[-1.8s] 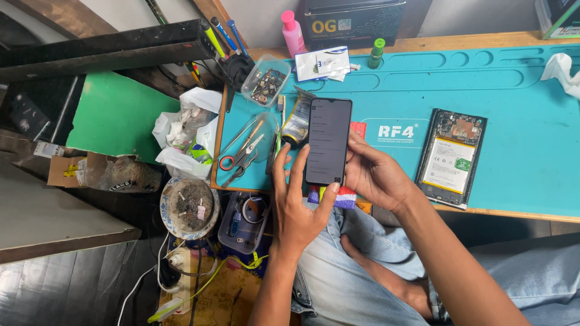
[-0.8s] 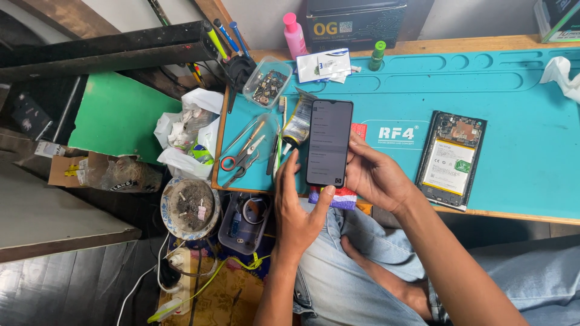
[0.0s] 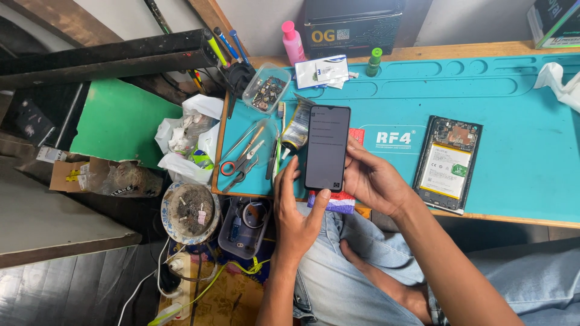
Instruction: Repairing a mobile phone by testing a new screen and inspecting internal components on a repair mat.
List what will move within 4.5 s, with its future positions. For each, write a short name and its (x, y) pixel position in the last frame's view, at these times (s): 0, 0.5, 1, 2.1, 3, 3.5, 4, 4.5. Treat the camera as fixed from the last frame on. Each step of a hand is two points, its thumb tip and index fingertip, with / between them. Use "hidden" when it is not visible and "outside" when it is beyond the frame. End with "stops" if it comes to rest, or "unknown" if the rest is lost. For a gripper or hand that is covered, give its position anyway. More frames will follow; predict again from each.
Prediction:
left hand: (328, 191)/(298, 158) (338, 186)/(305, 149) (344, 183)/(313, 143) (339, 192)/(303, 155) (340, 192)/(305, 156) (341, 192)/(306, 156) (346, 179)/(304, 141) (310, 119)/(308, 112)

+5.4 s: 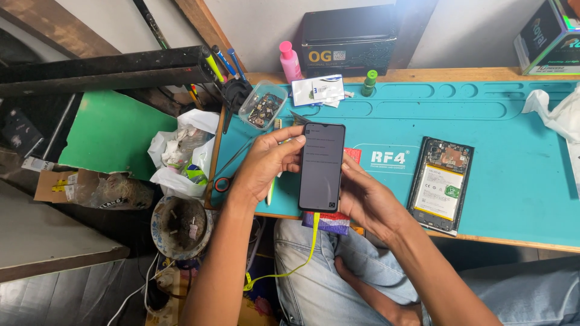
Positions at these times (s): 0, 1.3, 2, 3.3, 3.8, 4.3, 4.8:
black smartphone with yellow charging cable: (322, 168) (329, 188) (328, 187) (317, 183) stops
left hand: (305, 139)/(308, 130) (320, 159)/(325, 156) (312, 175)/(306, 165) (386, 222)/(378, 192) (415, 240)/(414, 221) (294, 211)/(294, 195) (310, 209)/(304, 188)
right hand: (343, 166)/(328, 143) (343, 238)/(352, 195) (340, 238)/(348, 192) (528, 183)/(531, 181) (520, 185)/(521, 184) (513, 182)/(514, 180) (522, 174)/(518, 175)

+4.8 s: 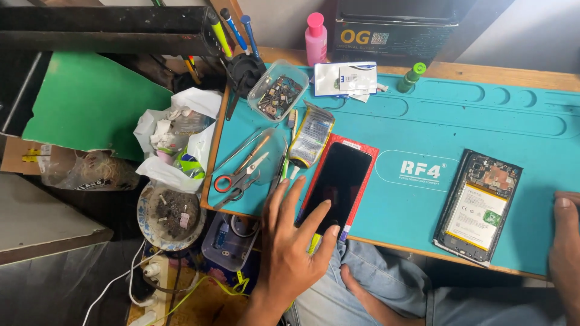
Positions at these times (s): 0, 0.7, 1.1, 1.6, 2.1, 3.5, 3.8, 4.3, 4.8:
left hand: (335, 231)/(330, 206) (317, 217)/(320, 190) (310, 221)/(313, 198) (288, 247)/(295, 258) (326, 233)/(329, 196) (355, 212)/(318, 167) (350, 191)/(323, 160) (338, 152)/(335, 150) (334, 150)/(331, 146)
right hand: (570, 203)/(562, 201) (570, 204)/(564, 201) (567, 209)/(563, 203) (566, 208)/(561, 204) (567, 207)/(566, 201) (357, 164)/(365, 146) (361, 170)/(371, 141) (345, 228)/(351, 195) (343, 227)/(350, 196)

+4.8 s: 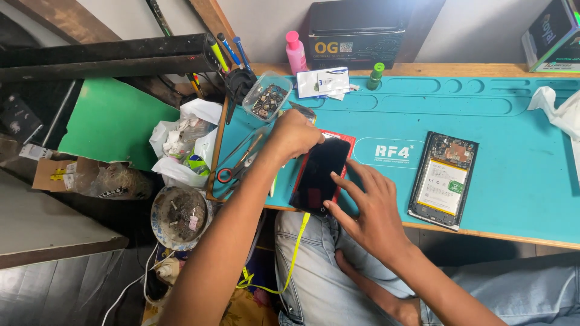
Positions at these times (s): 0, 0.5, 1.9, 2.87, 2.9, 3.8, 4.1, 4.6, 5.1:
black smartphone with yellow charging cable: (322, 176) (325, 172) (297, 169) (302, 171) (302, 171) (297, 176) (298, 180) (301, 184) (297, 182)
left hand: (317, 139)/(315, 137) (315, 138)/(313, 133) (269, 171)/(308, 168) (273, 172)/(311, 165) (273, 173)/(310, 166) (286, 193)/(315, 184) (269, 194)/(318, 171) (267, 194)/(316, 178) (270, 192)/(312, 184)
right hand: (325, 203)/(329, 175) (346, 161)/(351, 144) (320, 158)/(311, 133) (299, 200)/(328, 140) (299, 200)/(328, 140) (303, 195)/(302, 154) (332, 163)/(338, 128) (329, 149)/(321, 148) (324, 162)/(317, 135)

